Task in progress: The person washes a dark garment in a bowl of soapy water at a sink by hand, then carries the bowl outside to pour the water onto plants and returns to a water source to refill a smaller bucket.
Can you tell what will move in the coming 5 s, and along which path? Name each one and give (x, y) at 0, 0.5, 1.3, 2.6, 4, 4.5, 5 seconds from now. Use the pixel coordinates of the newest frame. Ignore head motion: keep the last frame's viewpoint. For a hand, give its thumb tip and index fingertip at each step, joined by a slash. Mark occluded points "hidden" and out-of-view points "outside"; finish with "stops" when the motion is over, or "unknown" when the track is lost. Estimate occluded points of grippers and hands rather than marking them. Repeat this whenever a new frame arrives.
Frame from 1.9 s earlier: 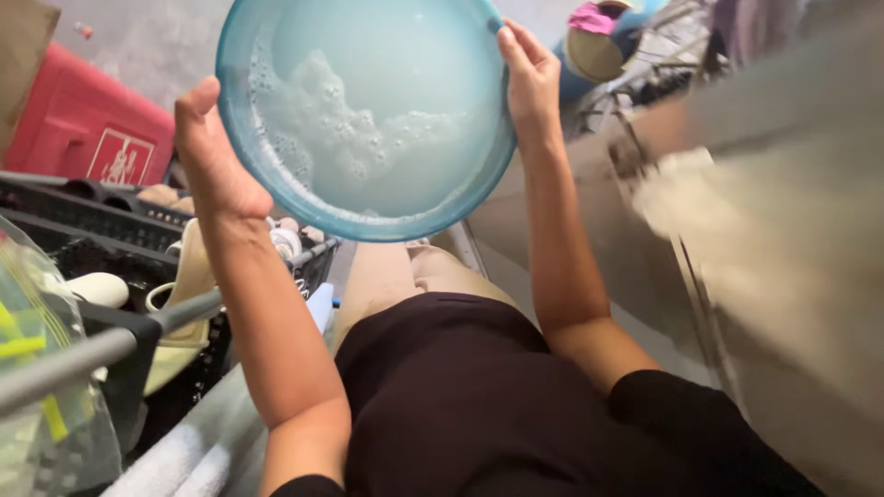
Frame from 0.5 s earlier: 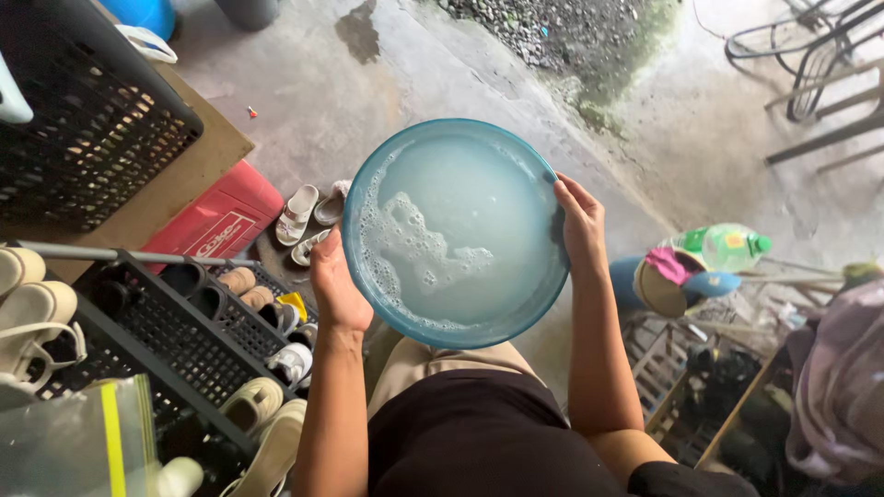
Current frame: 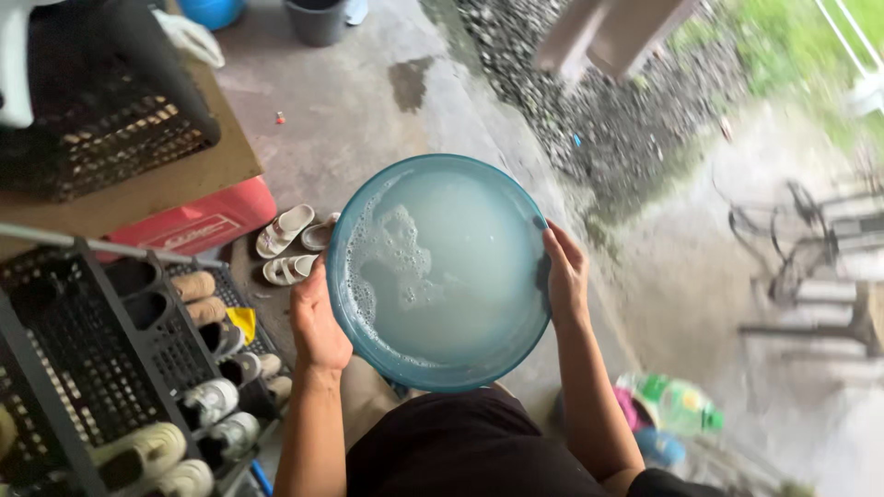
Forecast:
translucent blue plastic basin: (441, 272) (448, 226) (442, 221) (350, 296) (333, 333) (357, 315) (371, 280)
left hand: (317, 264)/(345, 223) (330, 242)/(350, 203) (336, 262)/(342, 232) (247, 422)/(251, 364) (183, 446)/(215, 374) (218, 406)/(249, 342) (233, 344)/(265, 291)
right hand: (548, 233)/(542, 220) (544, 177)/(534, 169) (527, 163)/(518, 154) (408, 183)/(391, 183) (440, 240)/(428, 231) (447, 224)/(434, 218) (471, 212)/(459, 205)

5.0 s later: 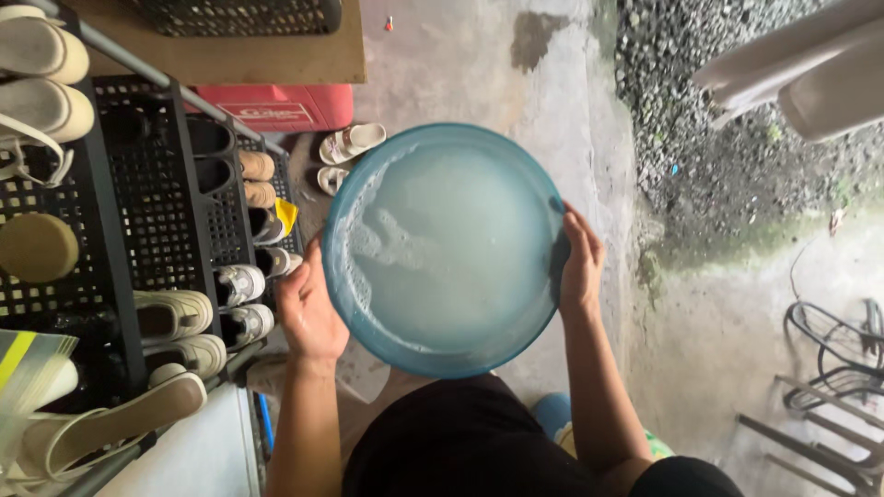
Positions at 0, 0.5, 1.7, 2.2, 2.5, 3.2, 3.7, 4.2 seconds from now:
translucent blue plastic basin: (445, 250) (454, 220) outside outside outside outside outside outside
left hand: (298, 267)/(340, 219) (318, 205)/(363, 173) outside outside outside outside outside outside
right hand: (571, 220)/(558, 206) (578, 218)/(568, 204) (722, 2)/(712, 1) outside outside outside outside outside

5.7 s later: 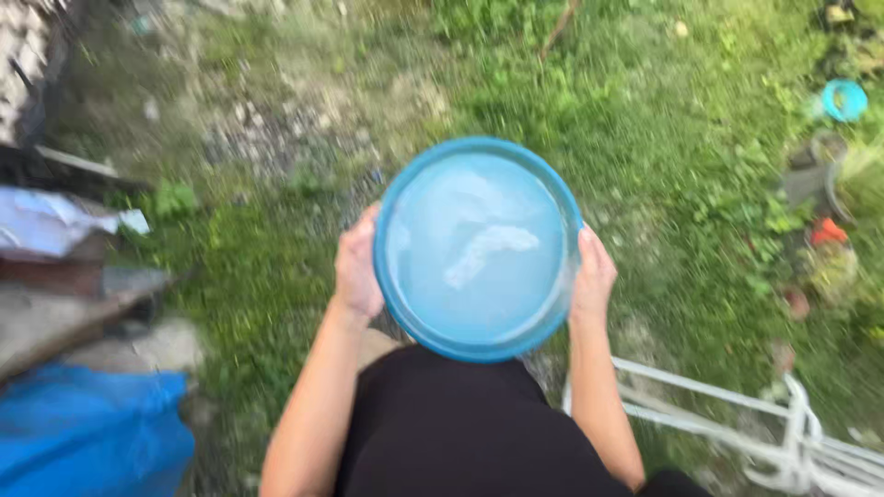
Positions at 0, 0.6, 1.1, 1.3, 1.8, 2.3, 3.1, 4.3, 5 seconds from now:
translucent blue plastic basin: (478, 248) (485, 59) outside outside outside outside outside outside outside
left hand: (367, 227)/(395, 203) outside/(412, 4) outside outside outside outside outside outside outside
right hand: (586, 235)/(579, 223) (584, 65)/(579, 67) outside outside outside outside outside outside outside

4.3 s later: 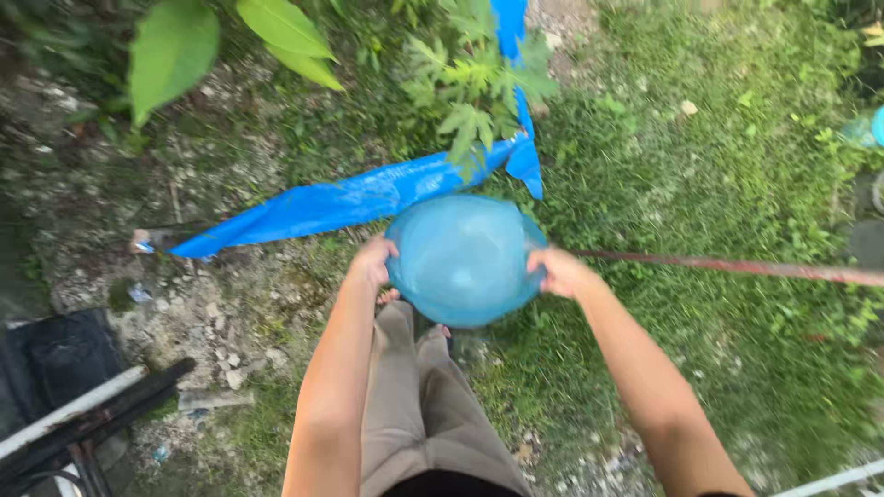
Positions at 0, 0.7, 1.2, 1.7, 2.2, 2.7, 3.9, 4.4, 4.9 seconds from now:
translucent blue plastic basin: (466, 260) (422, 217) (479, 306) (347, 126) (426, 212) (477, 235) (483, 191) (500, 200) (585, 442)
left hand: (397, 252)/(395, 227) (339, 216)/(337, 181) (348, 277)/(341, 263) (309, 197)/(298, 186) (351, 241)/(346, 232) (396, 219)/(389, 210) (398, 193)/(390, 183) (404, 218)/(396, 205) (532, 384)/(532, 372)
right hand: (530, 267)/(519, 259) (497, 240)/(497, 200) (517, 333)/(518, 325) (389, 146)/(390, 127) (473, 256)/(471, 244) (504, 226)/(504, 222) (489, 222)/(509, 198) (519, 253)/(526, 241) outside

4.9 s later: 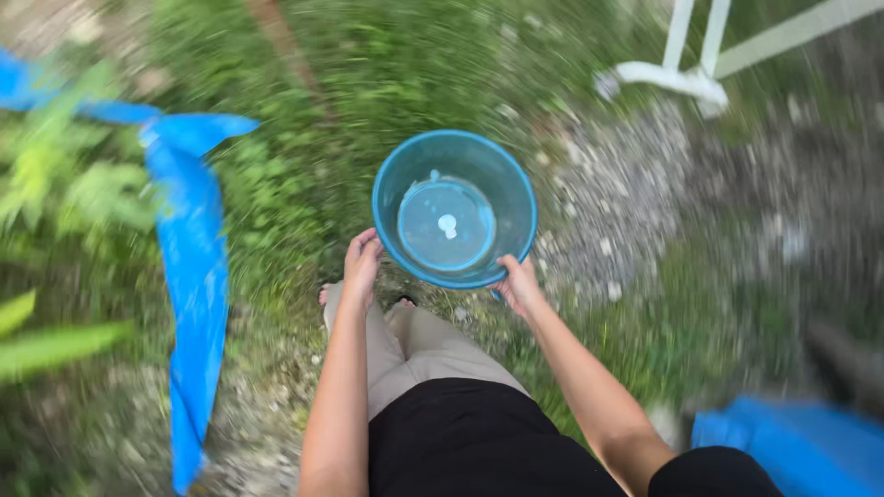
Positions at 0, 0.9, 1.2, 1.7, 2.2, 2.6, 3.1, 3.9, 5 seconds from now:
translucent blue plastic basin: (454, 210) (754, 173) (836, 211) outside outside outside outside outside outside
left hand: (374, 239)/(374, 230) (722, 108)/(709, 111) (828, 144)/(819, 145) outside outside outside outside outside outside
right hand: (500, 260)/(498, 250) (743, 236)/(746, 238) (825, 260)/(824, 267) outside outside outside outside outside outside

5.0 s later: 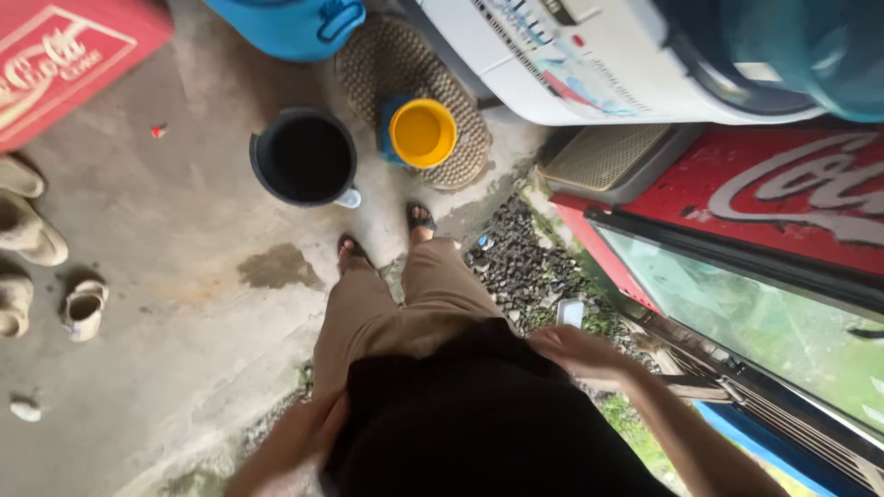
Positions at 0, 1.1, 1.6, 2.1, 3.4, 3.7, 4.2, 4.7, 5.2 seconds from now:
small yellow dipper bucket: (423, 133) outside outside outside (430, 350) outside outside outside outside
left hand: (340, 394)/(344, 386) outside outside outside (340, 282)/(353, 260) (397, 394)/(407, 387) (538, 441)/(537, 435) outside outside
right hand: (539, 343)/(533, 341) (345, 45)/(378, 28) outside outside (401, 404)/(426, 387) outside outside outside outside

